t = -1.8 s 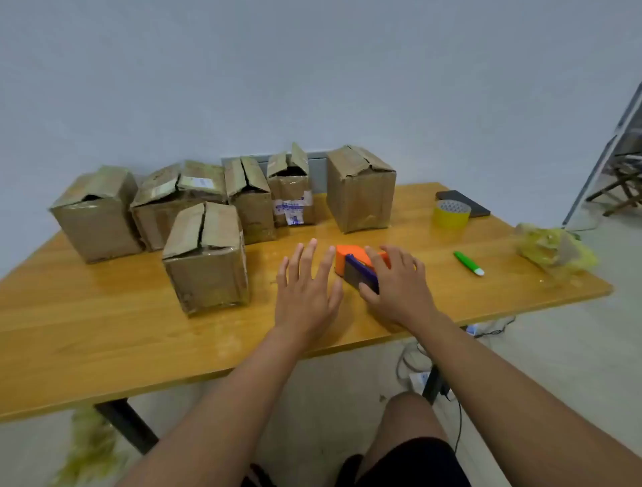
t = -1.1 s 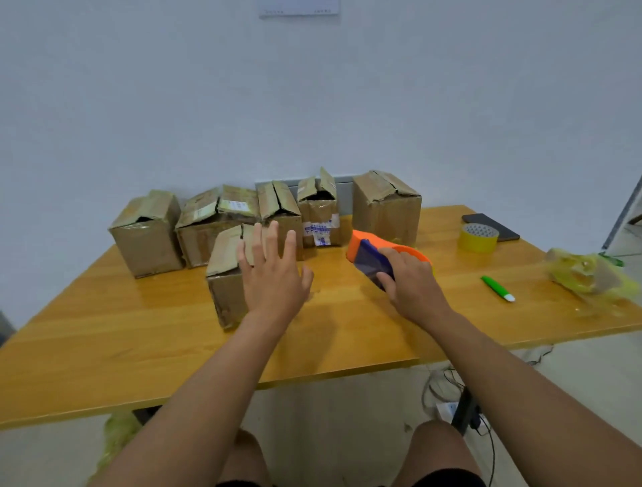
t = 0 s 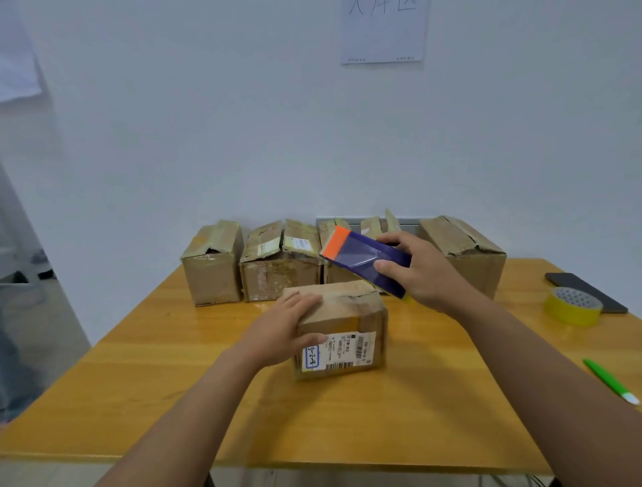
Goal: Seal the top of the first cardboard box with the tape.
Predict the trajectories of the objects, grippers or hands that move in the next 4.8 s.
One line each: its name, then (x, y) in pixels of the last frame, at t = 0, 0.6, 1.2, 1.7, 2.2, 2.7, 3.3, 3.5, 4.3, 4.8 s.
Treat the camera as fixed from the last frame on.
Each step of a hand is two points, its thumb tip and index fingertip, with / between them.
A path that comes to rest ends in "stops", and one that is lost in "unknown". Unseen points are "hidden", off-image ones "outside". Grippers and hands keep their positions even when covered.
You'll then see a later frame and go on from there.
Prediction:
blue and orange tape dispenser: (366, 259) (354, 265) (369, 275) (371, 273) (367, 275) (361, 271) (358, 270) (363, 264) (377, 270) (388, 280)
small cardboard box with shipping label: (339, 329) (347, 340) stops
left hand: (329, 337)/(323, 294) (323, 283)/(318, 282) (361, 260)/(352, 240) (343, 243)/(340, 230) (341, 244)/(337, 236) (256, 216)/(249, 214) (239, 266)/(223, 257) (248, 276)/(236, 270) (254, 296)/(262, 302) (264, 309)/(272, 312)
right hand: (376, 261)/(374, 237) (361, 260)/(359, 240) (358, 248)/(355, 240) (361, 242)/(356, 244) (349, 229)/(353, 252) (358, 280)/(365, 257) (354, 270)/(353, 238) (359, 263)/(355, 231) (367, 266)/(361, 238) (375, 276)/(368, 254)

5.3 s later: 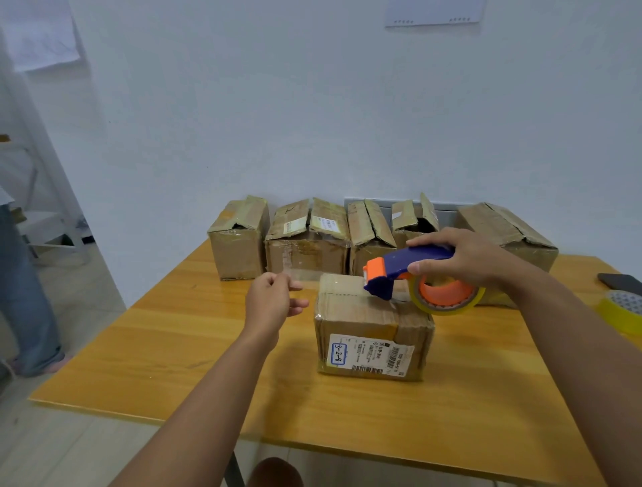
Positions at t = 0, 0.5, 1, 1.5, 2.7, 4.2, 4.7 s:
blue and orange tape dispenser: (423, 271) (422, 272) (422, 272) (417, 270) (418, 273) (429, 281) (421, 291)
small cardboard box with shipping label: (373, 328) (373, 328) (374, 329) (368, 324) (368, 325) (334, 313) (325, 310)
left hand: (282, 276)/(293, 282) (307, 334)/(312, 335) (359, 324)/(326, 279) (343, 316)/(322, 273) (375, 324)/(358, 269) (350, 324)/(342, 278) (366, 327)/(354, 274)
right hand: (410, 265)/(403, 241) (411, 266)/(404, 240) (410, 266)/(404, 240) (407, 261)/(410, 239) (427, 266)/(416, 241) (443, 279)/(437, 254) (440, 291)/(435, 267)

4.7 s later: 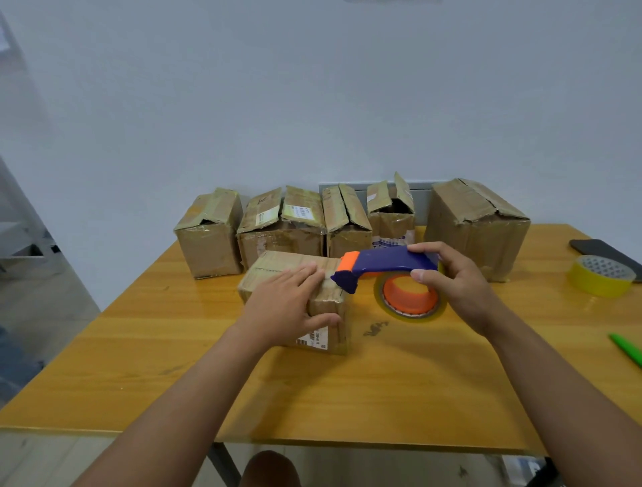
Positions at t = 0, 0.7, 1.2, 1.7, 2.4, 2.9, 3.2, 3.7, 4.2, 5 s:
blue and orange tape dispenser: (393, 273) (362, 278) (396, 293) (380, 288) (404, 283) (402, 298) (396, 300) (398, 303) (394, 305) (367, 258)
small cardboard box with shipping label: (299, 301) (279, 294) (282, 292) (280, 292) (290, 290) (291, 290) (306, 289) (308, 292) (304, 295) (290, 297)
left hand: (341, 315)/(327, 262) (322, 300)/(312, 261) (321, 297)/(321, 266) (321, 296)/(322, 260) (309, 289)/(320, 270) (326, 295)/(315, 271) (323, 299)/(323, 276) (309, 308)/(315, 274) (305, 306)/(305, 287) (263, 237)/(278, 255)
right hand: (412, 272)/(406, 248) (374, 282)/(378, 254) (404, 298)/(405, 268) (373, 279)/(375, 262) (409, 264)/(416, 255) (404, 298)/(422, 279) (392, 307)/(413, 286) (396, 310)/(417, 289) (396, 311)/(414, 289) (393, 257)/(382, 235)

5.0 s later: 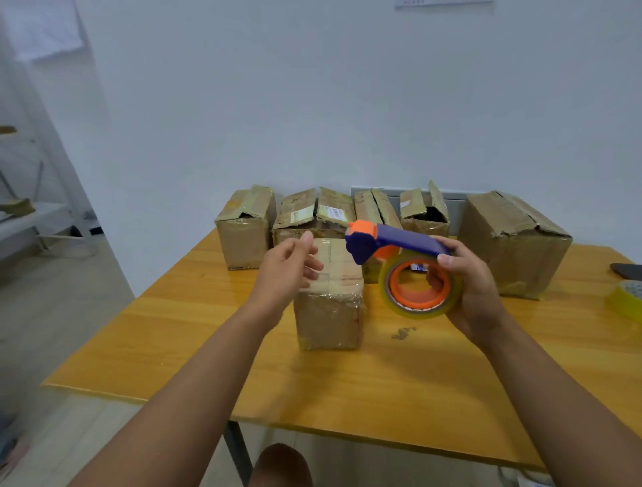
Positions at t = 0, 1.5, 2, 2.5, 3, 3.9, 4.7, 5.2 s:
blue and orange tape dispenser: (406, 261) (401, 267) (384, 273) (394, 272) (393, 276) (381, 280) (414, 295) (417, 298)
left hand: (308, 233)/(320, 251) (293, 265)/(284, 278) (283, 258)/(272, 279) (292, 273)/(279, 295) (295, 280)/(287, 305) (305, 303)/(314, 274) (322, 310)/(334, 279) (343, 307)/(339, 284)
right hand: (435, 261)/(422, 240) (423, 260)/(412, 237) (405, 271)/(402, 249) (411, 262)/(398, 238) (411, 268)/(400, 247) (399, 274)/(393, 252) (433, 295)/(428, 265) (436, 303)/(432, 272)

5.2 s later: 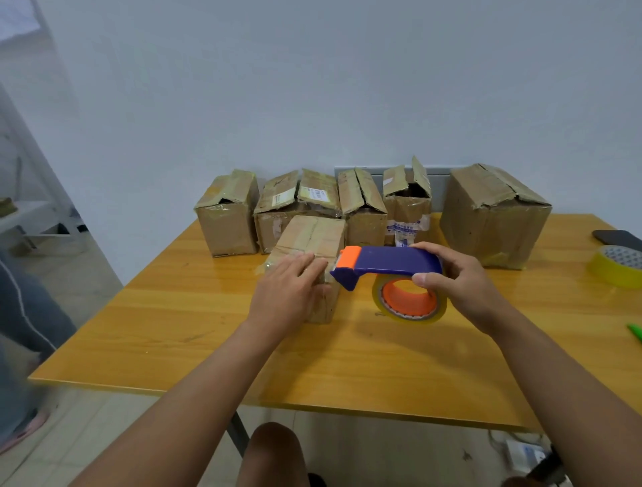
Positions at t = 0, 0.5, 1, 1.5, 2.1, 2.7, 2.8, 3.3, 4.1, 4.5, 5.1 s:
blue and orange tape dispenser: (393, 273) (408, 271) (408, 294) (396, 262) (382, 278) stops
small cardboard box with shipping label: (307, 269) (307, 268) (309, 267) (306, 263) (303, 263) (300, 265) (299, 265) (300, 266) (298, 267) (290, 269) (284, 269)
left hand: (324, 287)/(319, 264) (332, 265)/(326, 263) (332, 265)/(321, 261) (336, 270)/(320, 271) (338, 283)/(322, 263) (325, 278)/(322, 259) (326, 276)/(320, 250) (323, 269)/(317, 264) (293, 266)/(294, 256) (306, 273)/(293, 263) (295, 267)/(301, 258)
right hand: (410, 277)/(408, 246) (407, 266)/(399, 239) (381, 272)/(396, 278) (397, 260)/(419, 245) (383, 284)/(407, 263) stops

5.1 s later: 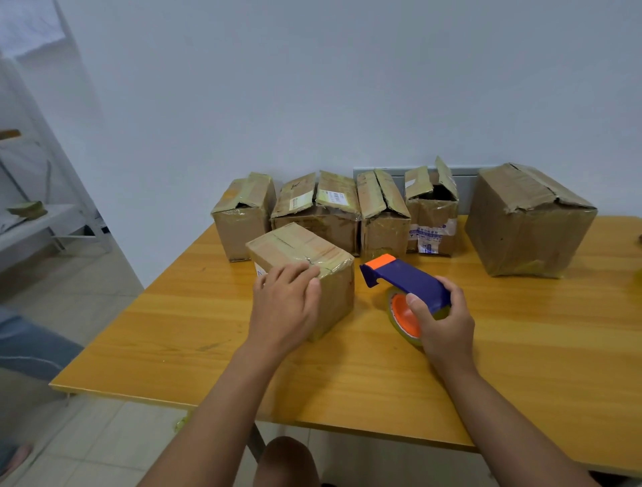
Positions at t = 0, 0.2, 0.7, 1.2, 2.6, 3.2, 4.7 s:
blue and orange tape dispenser: (407, 289) (407, 289) (408, 289) (407, 289) (408, 289) (409, 288) (422, 268)
small cardboard box with shipping label: (304, 278) (303, 279) (296, 281) (295, 279) (292, 277) (286, 282) (325, 282)
left hand: (315, 276)/(320, 266) (307, 283)/(314, 267) (317, 288)/(313, 276) (312, 285)/(317, 262) (331, 284)/(324, 264) (300, 286)/(295, 244) (323, 266)/(314, 235)
right hand: (411, 296)/(437, 275) (410, 295)/(437, 275) (411, 296)/(437, 277) (412, 296)/(435, 275) (413, 297)/(436, 275) (413, 295)/(438, 276) (456, 266)/(448, 250)

